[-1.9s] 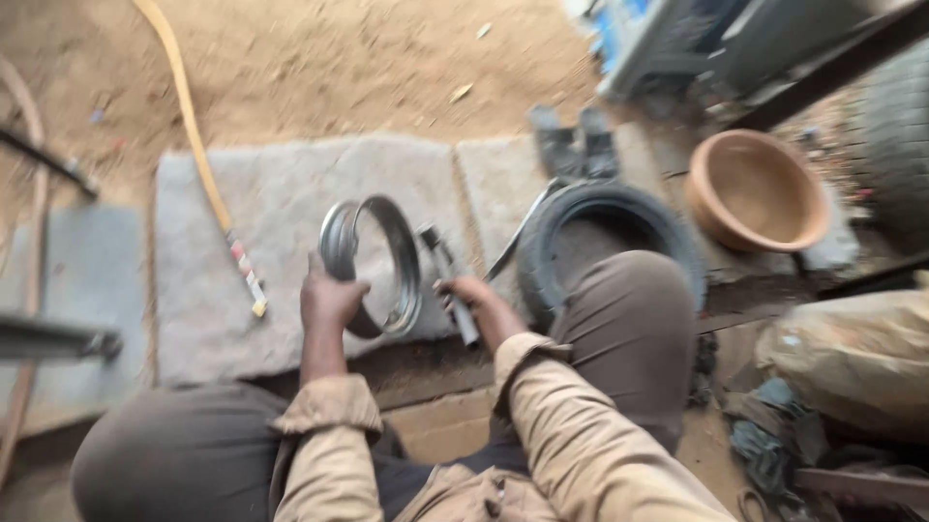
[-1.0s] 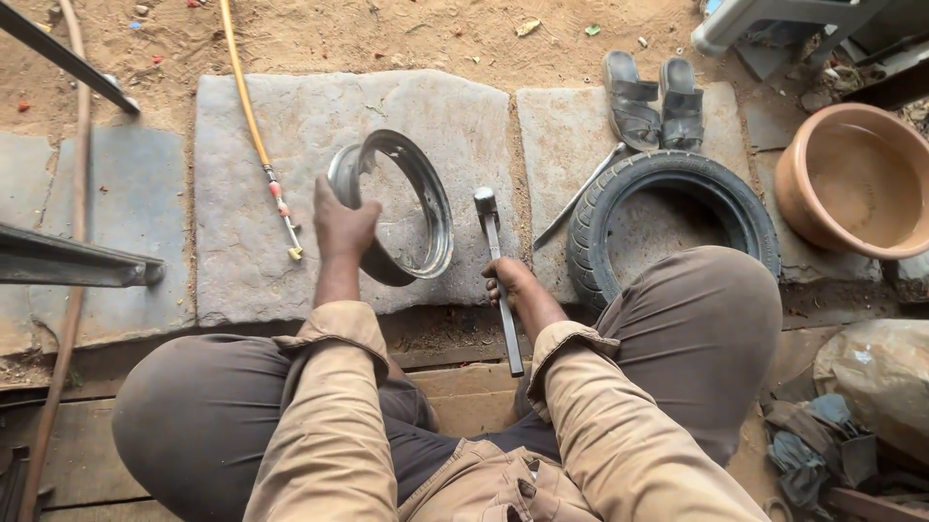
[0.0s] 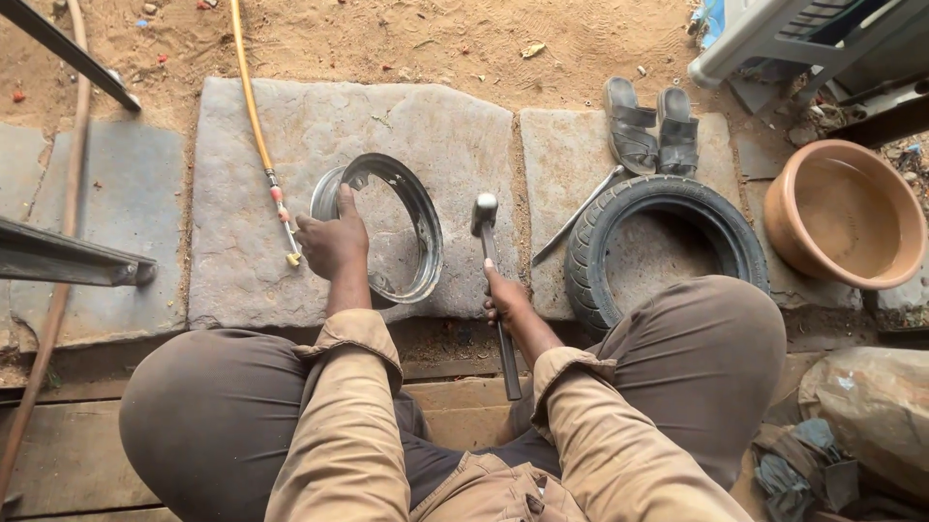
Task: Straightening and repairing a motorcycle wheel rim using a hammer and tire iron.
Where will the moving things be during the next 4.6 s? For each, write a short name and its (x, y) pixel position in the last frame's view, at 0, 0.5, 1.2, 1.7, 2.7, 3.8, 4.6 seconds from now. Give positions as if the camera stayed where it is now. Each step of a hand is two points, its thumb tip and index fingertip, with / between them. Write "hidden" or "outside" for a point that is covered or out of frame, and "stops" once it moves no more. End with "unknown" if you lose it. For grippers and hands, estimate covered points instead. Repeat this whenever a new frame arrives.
long-handled metal hammer: (493, 286) (488, 262) (476, 270) (503, 223) (480, 277) (505, 278) (500, 286)
left hand: (347, 186)/(295, 218) (341, 187)/(298, 224) (323, 205)/(290, 242) (327, 219)/(309, 252) (326, 222)/(316, 255) (333, 213)/(310, 247) (349, 232)/(317, 228)
right hand: (486, 263)/(487, 291) (468, 273)/(473, 280) (464, 286)/(469, 288) (480, 244)/(486, 253) (467, 279)/(470, 281) (488, 274)/(489, 281) (484, 281)/(486, 288)

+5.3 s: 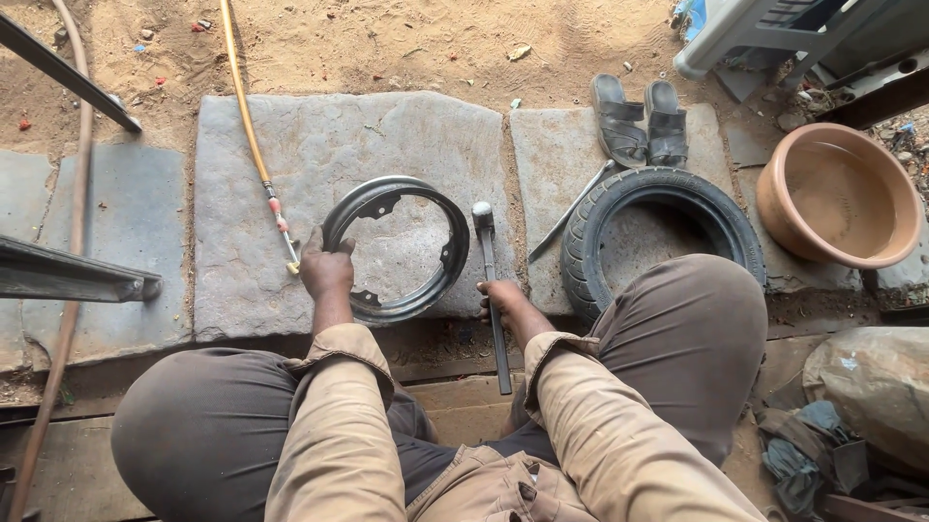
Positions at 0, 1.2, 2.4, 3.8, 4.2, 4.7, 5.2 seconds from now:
metal wheel rim: (395, 249) (398, 245) (372, 240) (350, 243) (351, 240) (378, 228) (419, 217)
long-handled metal hammer: (492, 289) (493, 290) (485, 285) (470, 251) (463, 248) (495, 281) (490, 293)
left hand: (353, 240)/(323, 227) (397, 218)/(335, 200) (342, 208)/(310, 215) (301, 216)/(282, 257) (307, 208)/(284, 247) (367, 191)/(335, 210) (447, 172)/(397, 188)
right hand: (481, 285)/(480, 293) (481, 276)/(482, 292) (480, 267)/(483, 296) (462, 244)/(471, 270) (454, 242)/(456, 266) (491, 259)/(488, 288) (483, 274)/(485, 304)

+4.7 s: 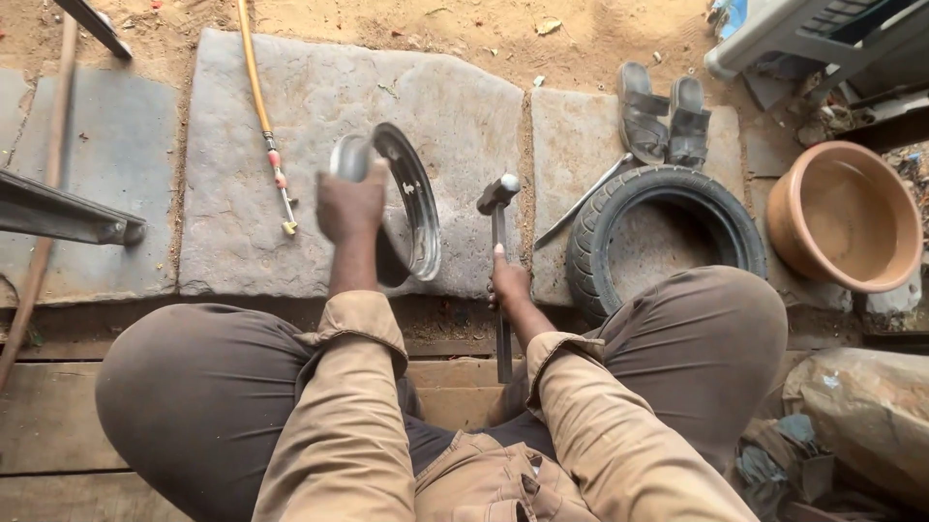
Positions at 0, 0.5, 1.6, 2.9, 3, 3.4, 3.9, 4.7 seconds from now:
metal wheel rim: (388, 203) (434, 196) (435, 196) (436, 204) (436, 204) (444, 209) (463, 220) (439, 199)
long-handled metal hammer: (501, 270) (494, 281) (478, 273) (497, 286) (497, 285) (489, 294) stops
left hand: (381, 162)/(344, 178) (470, 152)/(413, 162) (466, 153)/(404, 152) (407, 146)/(440, 160) (409, 145)/(438, 163) (430, 159)/(427, 182) (460, 201)/(444, 214) (432, 192)/(415, 198)
right hand: (499, 246)/(492, 276) (488, 261)/(486, 291) (463, 262)/(468, 283) (479, 296)/(490, 300) (480, 291)/(492, 299) (475, 189)/(481, 190) (475, 223)/(490, 231) (460, 219)/(469, 225)

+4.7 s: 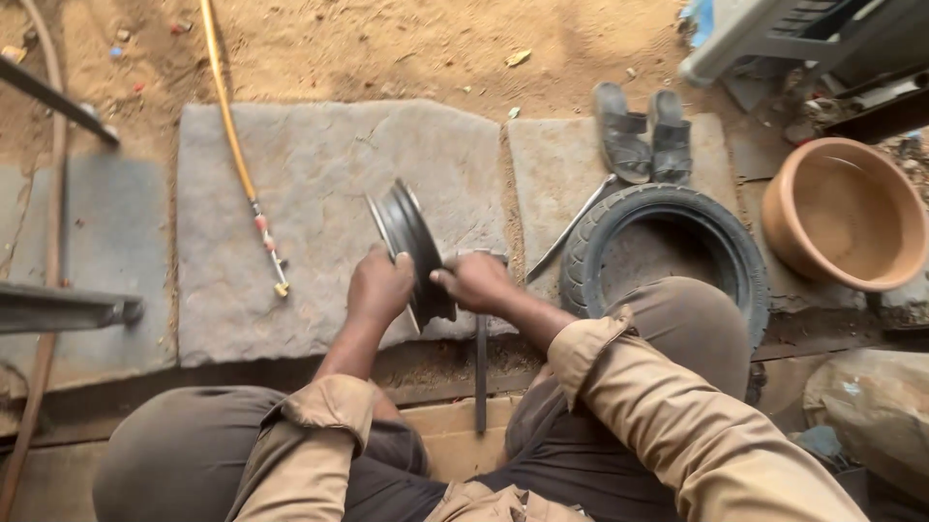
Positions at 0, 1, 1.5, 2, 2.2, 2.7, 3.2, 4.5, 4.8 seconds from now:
metal wheel rim: (411, 257) (417, 257) (416, 246) (422, 259) (421, 252) (420, 246) (421, 252) (428, 236) (442, 234)
left hand: (402, 252)/(388, 258) (407, 256)/(398, 265) (402, 263)/(398, 268) (408, 262)/(397, 268) (405, 254)/(400, 264) (410, 267)/(399, 275) (408, 251)/(397, 260) (428, 275)/(409, 277) (440, 268)/(422, 262)
right hand: (432, 276)/(444, 279) (427, 266)/(446, 270) (431, 282)/(446, 285) (432, 263)/(451, 266) (432, 276)/(443, 280) (434, 281)/(448, 283) (435, 275)/(449, 277) (447, 263)/(458, 252) (461, 266)/(471, 257)

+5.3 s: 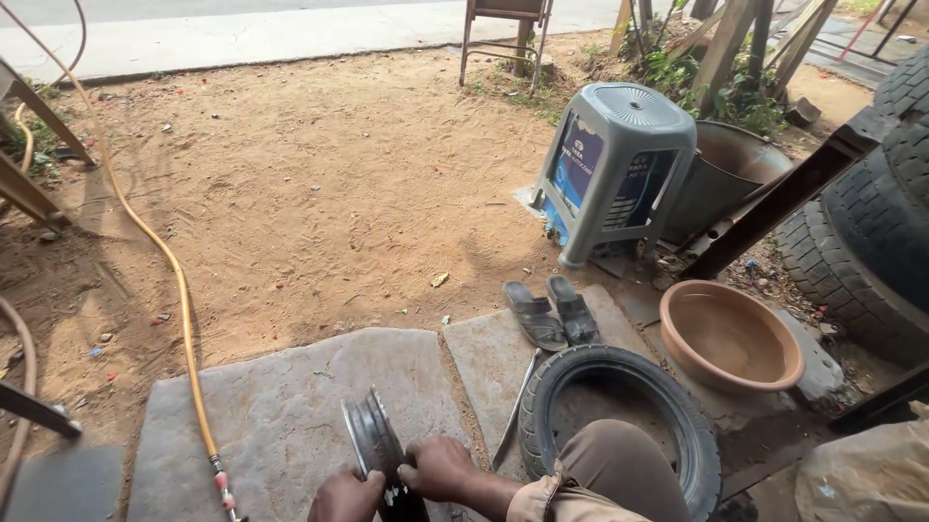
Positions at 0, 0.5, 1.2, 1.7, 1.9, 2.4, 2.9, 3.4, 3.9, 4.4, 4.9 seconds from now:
metal wheel rim: (383, 461) (374, 467) (366, 462) (364, 459) (364, 458) (369, 460) (366, 463) (367, 460) (367, 455) (351, 459) (324, 467)
left hand: (378, 474)/(368, 473) (369, 482)/(354, 492) (368, 484)/(353, 494) (356, 473)/(346, 486) (359, 476)/(347, 482) (362, 478)/(353, 487) (353, 467)/(352, 476) (344, 470)/(345, 467) (393, 485)/(332, 469) (332, 479)/(287, 467) (316, 514)/(248, 475)
right hand: (403, 473)/(415, 470) (391, 481)/(408, 479) (387, 475)/(401, 477) (385, 475)/(397, 462) (385, 468)/(394, 458) (392, 475)/(405, 473) (391, 491)/(400, 486) (386, 480)/(394, 482) (403, 468)/(404, 469) (442, 516)/(452, 515) outside

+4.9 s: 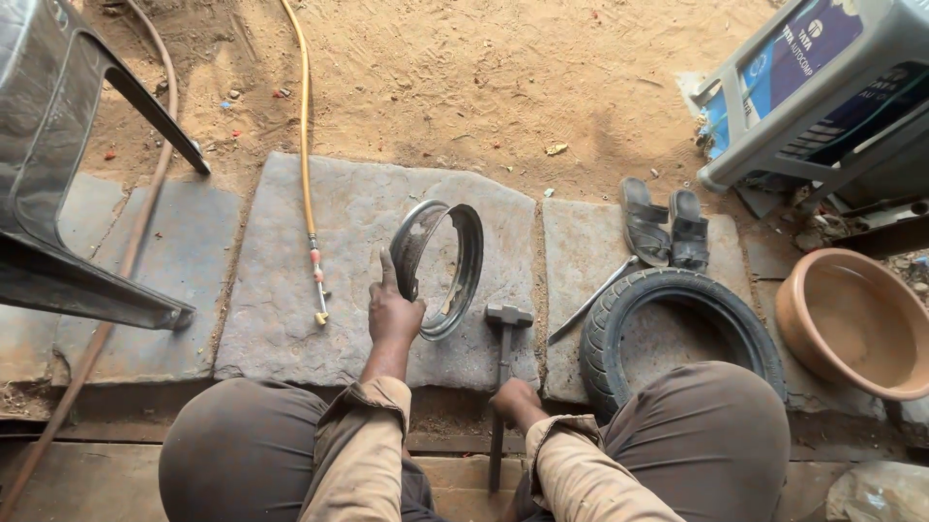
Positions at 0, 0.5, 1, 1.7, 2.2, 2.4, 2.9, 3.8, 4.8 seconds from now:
metal wheel rim: (437, 270) (433, 264) (417, 281) (443, 326) (442, 325) (446, 319) (460, 320) (468, 321) (463, 334)
long-handled metal hammer: (502, 389) (525, 340) (568, 326) (568, 308) (560, 319) (566, 316) (517, 260) (467, 306) (468, 287)
left hand: (420, 303)/(378, 247) (419, 287)/(384, 273) (404, 308)/(387, 315) (401, 347)/(398, 343) (392, 335)/(371, 314) (408, 336)/(370, 318) (415, 345)/(385, 325) (438, 365)/(427, 372) (433, 362)/(431, 371)
right hand: (496, 403)/(501, 413) (519, 331)/(516, 343) (585, 348)/(581, 345) (600, 313)/(607, 311) (593, 338)/(597, 340) (590, 332)/(595, 334) (527, 314)/(537, 329) (472, 356)/(487, 368) (488, 317)/(490, 351)

